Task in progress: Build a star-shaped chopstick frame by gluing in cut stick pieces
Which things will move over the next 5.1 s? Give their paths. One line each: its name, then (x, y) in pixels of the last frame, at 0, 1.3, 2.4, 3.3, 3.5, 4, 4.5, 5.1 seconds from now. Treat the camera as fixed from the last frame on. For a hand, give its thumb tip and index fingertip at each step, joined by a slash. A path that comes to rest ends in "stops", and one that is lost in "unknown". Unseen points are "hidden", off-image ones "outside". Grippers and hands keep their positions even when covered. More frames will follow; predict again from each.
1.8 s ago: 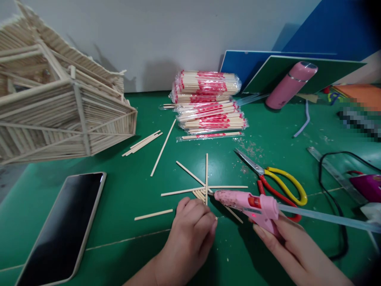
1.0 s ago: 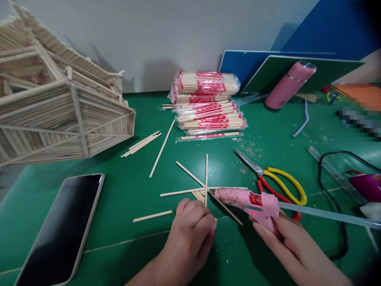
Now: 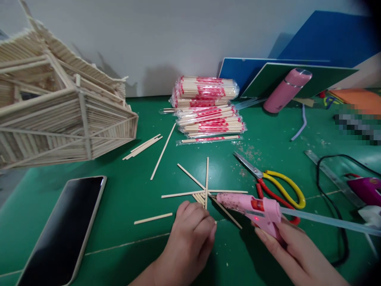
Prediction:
pink hot glue gun: (256, 208) (280, 156) stops
short cut stick piece: hidden (213, 214) (206, 201) (204, 193) stops
left hand: (212, 227)/(217, 235) (213, 219)/(216, 223) (209, 228)/(214, 221) (207, 214)/(207, 197) stops
right hand: (260, 237)/(249, 219) (247, 218)/(241, 209) (214, 202)/(210, 203) (215, 198)/(212, 199) stops

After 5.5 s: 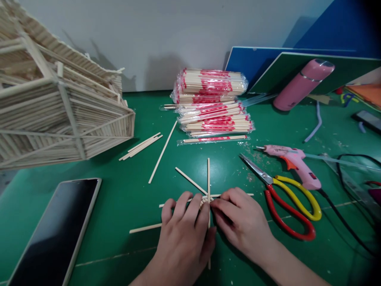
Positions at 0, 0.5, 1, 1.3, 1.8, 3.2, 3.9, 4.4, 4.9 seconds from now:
left hand: (208, 224)/(212, 205) (212, 225)/(212, 204) (213, 224)/(212, 204) (212, 225)/(212, 204) (207, 222)/(215, 204) (212, 220)/(216, 205) (213, 221)/(217, 206) (216, 224)/(217, 206) (216, 224)/(217, 208)
right hand: (218, 210)/(211, 209) (219, 211)/(214, 210) (217, 213)/(213, 214) (224, 212)/(217, 210) (217, 205)/(218, 205) (221, 202)/(221, 206) stops

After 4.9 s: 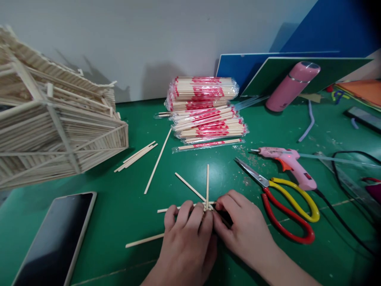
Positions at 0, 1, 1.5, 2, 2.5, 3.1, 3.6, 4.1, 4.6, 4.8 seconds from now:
left hand: (214, 233)/(214, 215) (215, 236)/(213, 221) (215, 236)/(213, 221) (215, 237)/(214, 218) (215, 235)/(214, 216) (216, 236)/(214, 214) (218, 245)/(214, 224) stops
right hand: (217, 212)/(219, 216) (217, 211)/(218, 217) (217, 210)/(217, 216) (218, 212)/(218, 216) (217, 211)/(217, 218) (224, 208)/(221, 211) (220, 209)/(219, 214) (217, 209)/(218, 215) stops

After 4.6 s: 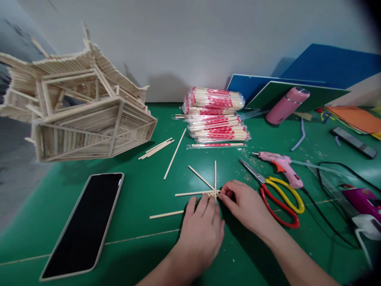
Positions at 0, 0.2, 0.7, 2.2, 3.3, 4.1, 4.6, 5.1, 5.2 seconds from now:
left hand: (223, 219)/(220, 204) (223, 219)/(220, 205) (223, 220)/(220, 205) (217, 199)/(219, 191) (216, 199)/(219, 191) (212, 198)/(220, 192) (218, 205)/(225, 202) (212, 201)/(220, 198) (213, 202)/(219, 198)
right hand: (223, 194)/(223, 199) (223, 194)/(224, 199) (223, 194)/(223, 199) (223, 196)/(222, 193) (221, 196)/(221, 193) (270, 177)/(268, 186) (233, 183)/(229, 184) (270, 156)/(268, 148) (251, 175)/(250, 162)

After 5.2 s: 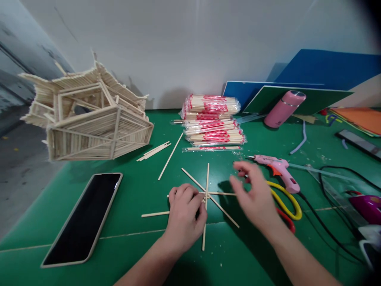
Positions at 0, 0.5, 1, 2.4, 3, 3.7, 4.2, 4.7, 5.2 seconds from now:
right hand: (238, 177)/(238, 164) (215, 199)/(212, 193) (213, 198)/(212, 194) (226, 196)/(222, 191) (217, 195)/(216, 193) (214, 196)/(215, 191) (237, 190)/(227, 183) (222, 205)/(208, 194) (225, 205)/(215, 202)

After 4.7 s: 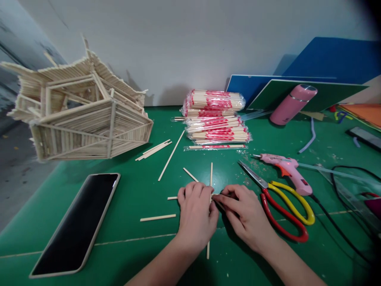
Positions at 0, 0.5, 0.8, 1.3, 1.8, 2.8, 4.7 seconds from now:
left hand: (210, 203)/(215, 196) (210, 203)/(215, 196) (210, 202)/(215, 197) (205, 215)/(210, 203) (216, 223)/(212, 202) (217, 222)/(211, 201) (157, 228)/(163, 217)
right hand: (228, 208)/(213, 196) (231, 208)/(220, 205) (231, 200)/(222, 192) (220, 205)/(216, 197) (217, 202)/(214, 197) (217, 200)/(213, 196) (380, 200)/outside

